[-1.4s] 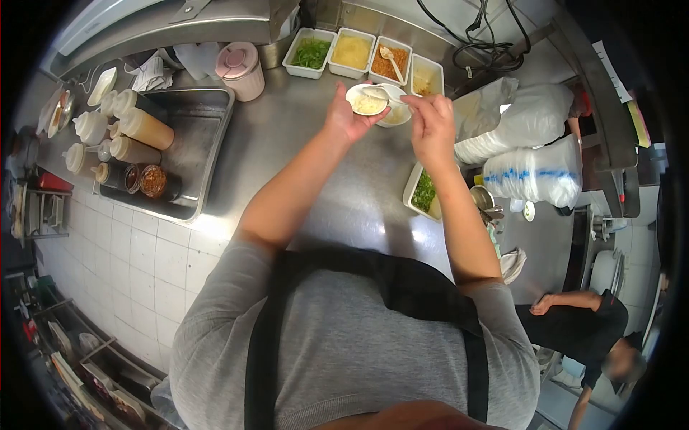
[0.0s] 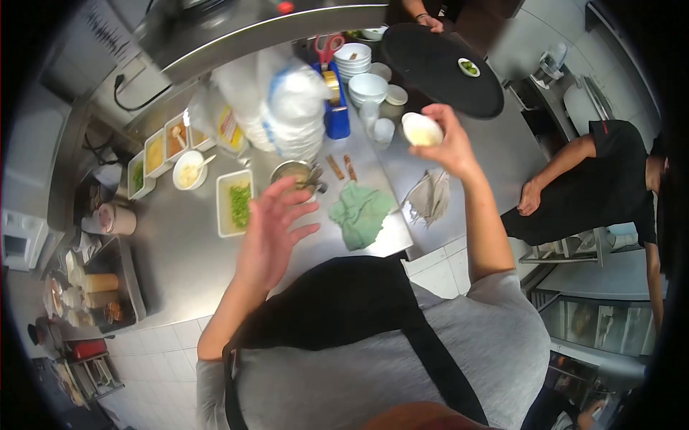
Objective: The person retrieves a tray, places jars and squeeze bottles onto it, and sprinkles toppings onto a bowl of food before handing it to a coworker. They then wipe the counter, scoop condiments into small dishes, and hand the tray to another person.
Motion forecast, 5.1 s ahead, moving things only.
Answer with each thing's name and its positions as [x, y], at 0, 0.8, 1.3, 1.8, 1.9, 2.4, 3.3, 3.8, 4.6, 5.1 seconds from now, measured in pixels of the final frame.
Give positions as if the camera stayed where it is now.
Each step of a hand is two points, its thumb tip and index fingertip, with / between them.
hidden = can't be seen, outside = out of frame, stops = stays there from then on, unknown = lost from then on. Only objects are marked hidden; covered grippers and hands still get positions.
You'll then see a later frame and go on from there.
small white condiment dish: [422, 130] [463, 52] hidden hidden hidden hidden hidden hidden hidden hidden
white printed order ticket: hidden hidden hidden hidden hidden hidden [119, 314] [121, 343] [115, 307] [150, 253]
curled white order ticket: hidden hidden hidden hidden hidden hidden [73, 349] [86, 365] [65, 379] [562, 326]
left hand: [249, 198]/[292, 179] [186, 252]/[215, 220] [139, 366]/[143, 337] [144, 380]/[145, 357] unknown
right hand: [415, 149]/[427, 113] outside unknown

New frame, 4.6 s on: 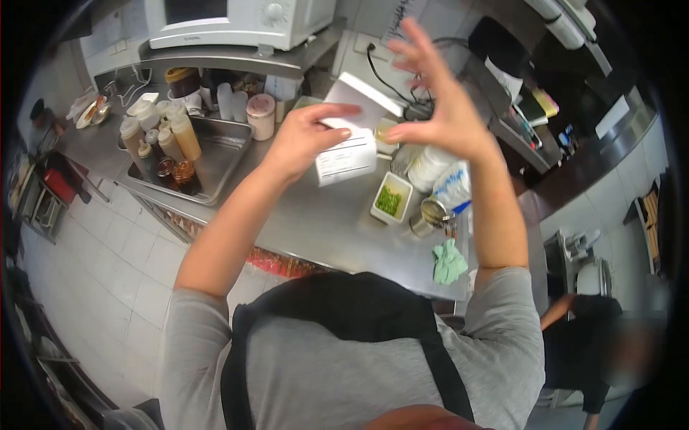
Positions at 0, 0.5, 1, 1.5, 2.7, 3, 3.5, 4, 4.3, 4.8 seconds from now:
white printed order ticket: [347, 157] [380, 165] [443, 215] [471, 249] outside outside hidden hidden hidden hidden
curled white order ticket: [364, 97] [570, 332] [541, 384] [525, 416] [525, 416] [525, 416] hidden hidden hidden hidden
left hand: [347, 138]/[354, 114] [380, 141]/[383, 126] [452, 195]/[454, 178] [480, 228]/[485, 213] [417, 308]/[425, 309] [411, 308]/[417, 308] [411, 308]/[419, 309] [415, 307]/[436, 313] [417, 303]/[431, 309] [422, 306]/[433, 312]
right hand: [407, 81]/[415, 34] [574, 341]/[584, 336] [548, 391]/[558, 386] [514, 335]/[522, 326] outside outside unknown

